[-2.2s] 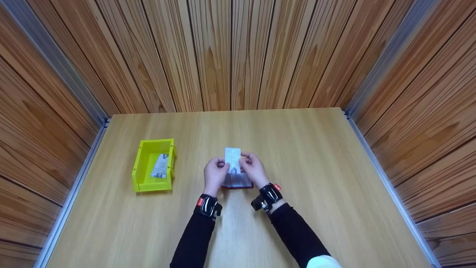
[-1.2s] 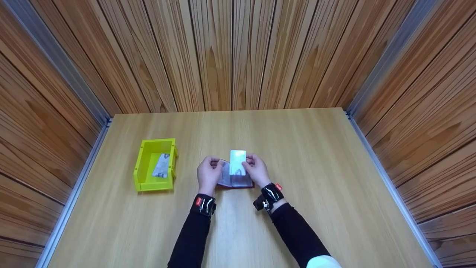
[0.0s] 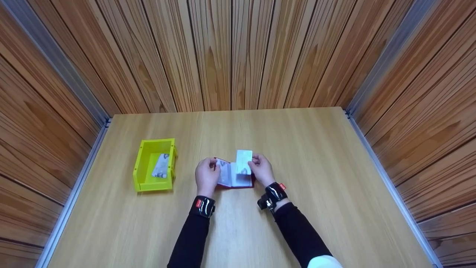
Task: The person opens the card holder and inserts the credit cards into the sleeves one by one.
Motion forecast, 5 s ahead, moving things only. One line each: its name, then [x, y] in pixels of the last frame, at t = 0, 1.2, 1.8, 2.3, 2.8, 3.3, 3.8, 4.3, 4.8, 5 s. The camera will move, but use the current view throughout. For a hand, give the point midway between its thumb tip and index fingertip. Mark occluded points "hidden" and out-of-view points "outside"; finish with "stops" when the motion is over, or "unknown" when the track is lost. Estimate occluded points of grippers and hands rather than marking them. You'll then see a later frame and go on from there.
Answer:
pale blue credit card: [244, 162] [232, 162] [210, 155] [185, 150] [160, 149] [156, 160] [160, 165] stops
left hand: [221, 164] [229, 163] [207, 154] [181, 150] [156, 150] [152, 160] [157, 164] [156, 162] [166, 156] [173, 155]
right hand: [254, 160] [242, 160] [249, 159] [254, 160] [255, 166] stops

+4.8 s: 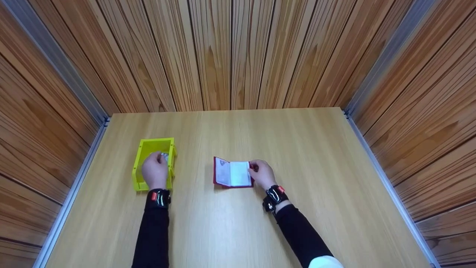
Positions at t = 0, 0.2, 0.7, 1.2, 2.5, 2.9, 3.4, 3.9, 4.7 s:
left hand: [165, 155] [172, 154] [198, 158] [215, 164] [217, 169] [217, 170] stops
right hand: [253, 167] [253, 166] [253, 166] [250, 167] [246, 171] [244, 172] [241, 173] [237, 174] [230, 174]

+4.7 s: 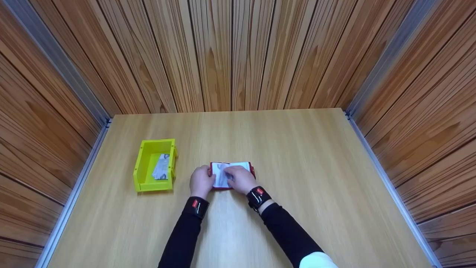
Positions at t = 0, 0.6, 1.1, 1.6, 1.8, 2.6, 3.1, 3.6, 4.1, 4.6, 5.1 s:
left hand: [216, 174] [226, 180] [222, 182] [219, 179] [218, 179] [217, 180] [216, 181] [216, 172] [194, 155] [165, 153] [162, 162]
right hand: [230, 175] [230, 175] [231, 174] [240, 167] [246, 167] [252, 171] stops

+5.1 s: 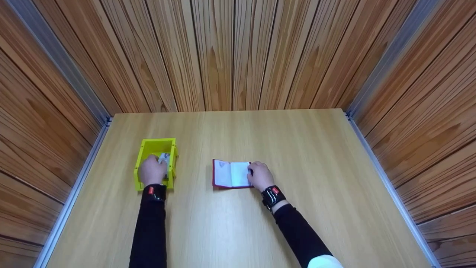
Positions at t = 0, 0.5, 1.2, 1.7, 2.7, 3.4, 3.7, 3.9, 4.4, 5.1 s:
pale blue credit card: [163, 162] [163, 162] [164, 163] [164, 163] [164, 163] [162, 150] [170, 145] [176, 144] [196, 147] [227, 157]
left hand: [163, 161] [165, 165] [163, 166] [164, 166] [163, 163] [160, 148] [168, 144] [174, 144] [194, 147] [224, 157]
right hand: [252, 172] [252, 172] [252, 172] [252, 172] [252, 173] [252, 172] [252, 172] [252, 169] [250, 158] [243, 156]

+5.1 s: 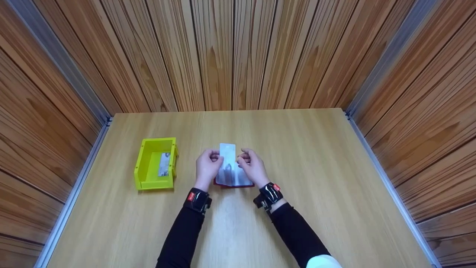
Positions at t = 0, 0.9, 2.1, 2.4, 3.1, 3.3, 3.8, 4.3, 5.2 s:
pale blue credit card: [228, 156] [235, 161] [238, 169] [237, 171] [236, 173] [235, 173] [233, 172] [232, 173] [228, 174]
left hand: [224, 156] [227, 160] [217, 170] stops
right hand: [243, 155] [245, 156] [247, 163] [246, 164] [244, 165] [244, 165] [242, 165] stops

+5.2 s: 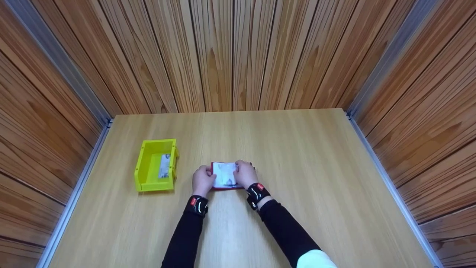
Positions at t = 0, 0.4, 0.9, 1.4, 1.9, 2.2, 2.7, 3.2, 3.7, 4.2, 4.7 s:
right hand: [239, 168] [234, 168] [236, 168] [246, 164] [247, 166] [247, 167] [246, 169] [239, 171] [232, 172] stops

